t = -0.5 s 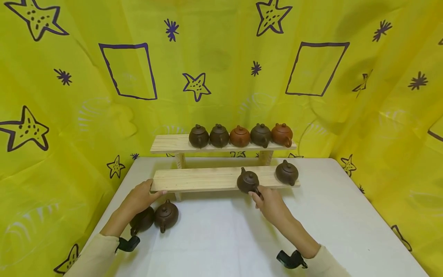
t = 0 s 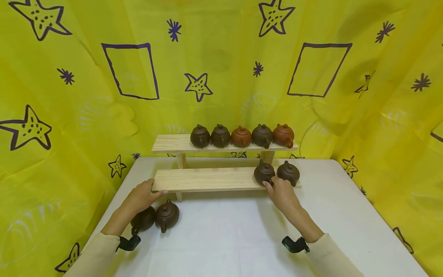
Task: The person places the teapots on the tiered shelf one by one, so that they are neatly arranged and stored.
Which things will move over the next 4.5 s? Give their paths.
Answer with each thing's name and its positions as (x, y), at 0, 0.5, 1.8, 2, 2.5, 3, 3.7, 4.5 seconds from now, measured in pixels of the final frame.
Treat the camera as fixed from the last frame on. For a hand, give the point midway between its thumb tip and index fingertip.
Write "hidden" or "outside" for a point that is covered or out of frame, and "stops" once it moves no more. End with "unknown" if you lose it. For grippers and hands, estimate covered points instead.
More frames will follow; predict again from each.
dark brown clay teapot: (167, 215) (167, 215) (167, 215) (167, 215) (167, 215) (167, 217) (176, 214) (224, 177)
right hand: (272, 188) (273, 186) (220, 219) (194, 229) (165, 236) (176, 231) (187, 225) (233, 191)

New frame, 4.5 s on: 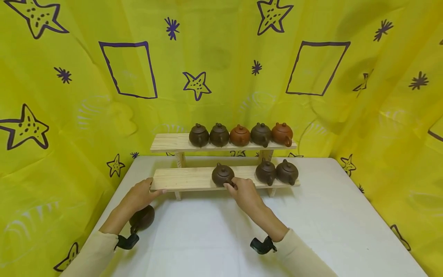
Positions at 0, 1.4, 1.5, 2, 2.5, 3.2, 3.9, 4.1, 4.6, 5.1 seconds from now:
dark brown clay teapot: (223, 175) (244, 173) stops
right hand: (232, 190) (250, 185) (250, 184) (250, 184) (240, 204) (160, 239) (143, 235) (144, 234) (152, 233) (154, 229)

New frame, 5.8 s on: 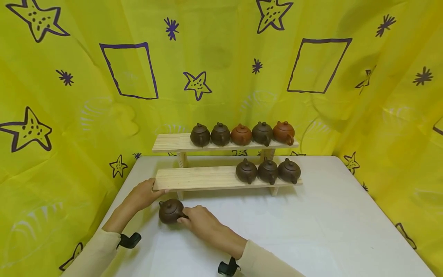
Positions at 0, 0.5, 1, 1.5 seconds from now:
dark brown clay teapot: (171, 212) (209, 178) (223, 172) (223, 173)
right hand: (184, 223) (219, 194) (228, 187) (227, 187)

